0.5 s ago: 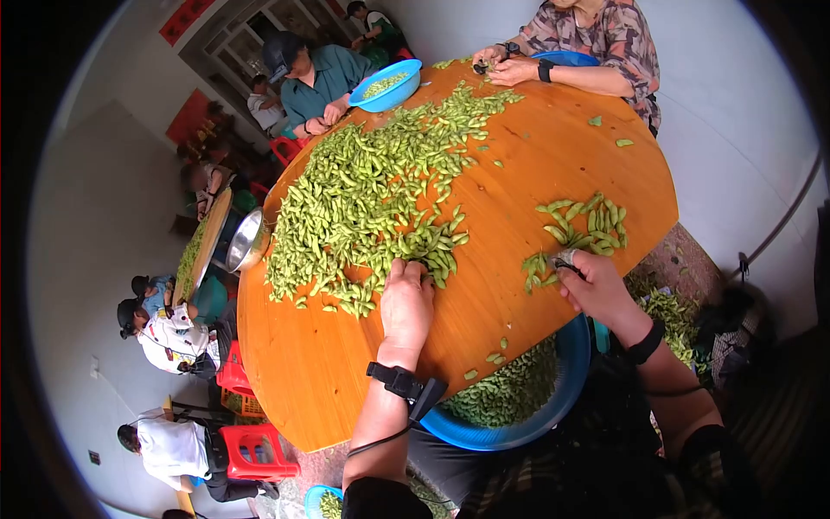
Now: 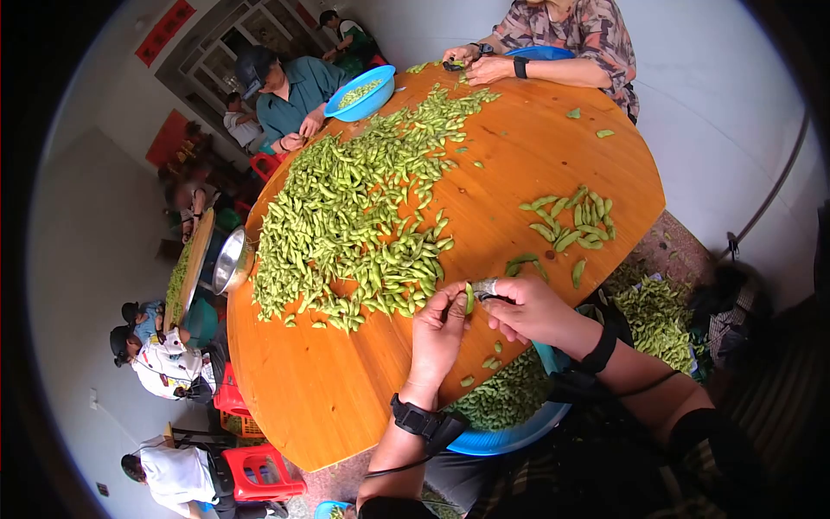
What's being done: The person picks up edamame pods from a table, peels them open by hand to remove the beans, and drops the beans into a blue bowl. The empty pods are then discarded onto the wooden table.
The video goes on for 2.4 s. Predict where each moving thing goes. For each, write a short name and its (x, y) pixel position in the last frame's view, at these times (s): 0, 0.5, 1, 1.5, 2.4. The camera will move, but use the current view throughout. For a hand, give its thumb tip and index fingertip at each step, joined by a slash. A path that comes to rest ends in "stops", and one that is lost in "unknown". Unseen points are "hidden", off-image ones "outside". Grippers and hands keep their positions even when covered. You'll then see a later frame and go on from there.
left hand: (463, 299)/(469, 289) (471, 310)/(467, 288) (458, 300)/(468, 283) (449, 308)/(461, 301) (419, 325)/(423, 307)
right hand: (488, 307)/(484, 312) (486, 310)/(481, 314) (489, 301)/(481, 306) (474, 313)/(465, 307) (549, 265)/(544, 265)

